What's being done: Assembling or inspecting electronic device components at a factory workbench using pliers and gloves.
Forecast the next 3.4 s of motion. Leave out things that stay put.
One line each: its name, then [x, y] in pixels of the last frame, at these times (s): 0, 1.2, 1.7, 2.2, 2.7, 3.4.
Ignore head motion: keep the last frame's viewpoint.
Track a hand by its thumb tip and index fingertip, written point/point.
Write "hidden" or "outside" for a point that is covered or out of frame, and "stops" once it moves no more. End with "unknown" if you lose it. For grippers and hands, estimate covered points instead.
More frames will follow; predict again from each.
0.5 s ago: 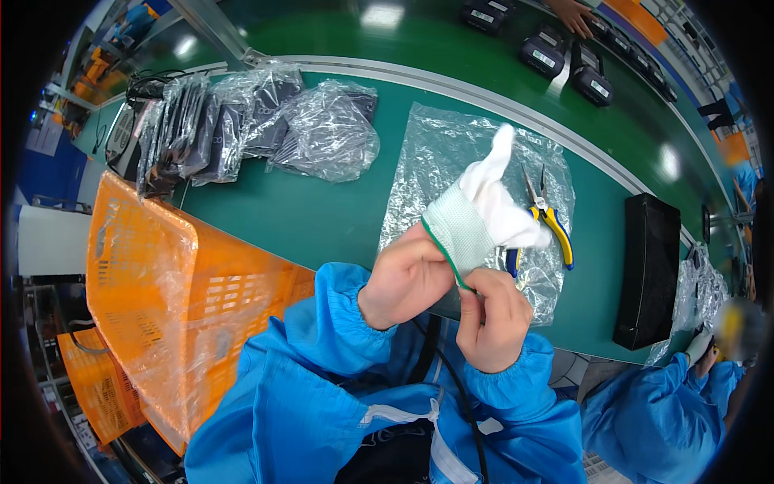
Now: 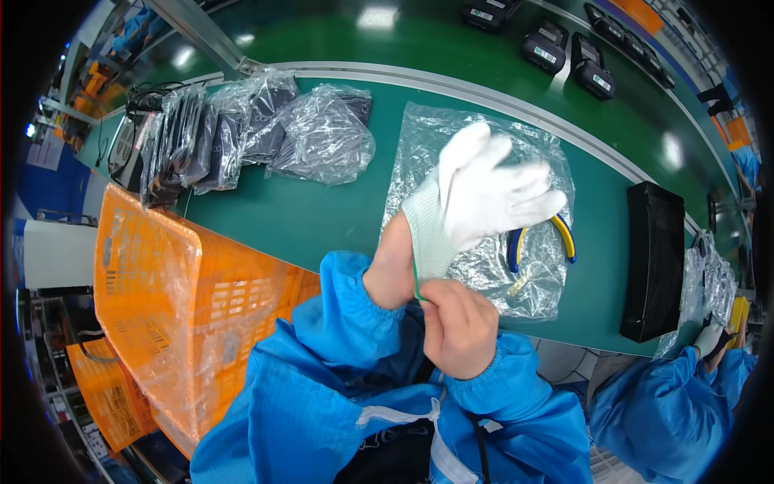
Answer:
left hand: [470, 209]/[490, 178] [476, 108]/[445, 73] [549, 189]/[509, 109] [387, 58]/[508, 12] [342, 75]/outside [431, 214]/[423, 147]
right hand: [426, 299]/[428, 285] [430, 286]/[444, 272] [433, 269]/[437, 243] [443, 293]/[440, 262] [403, 270]/[402, 271] [431, 349]/[430, 356]

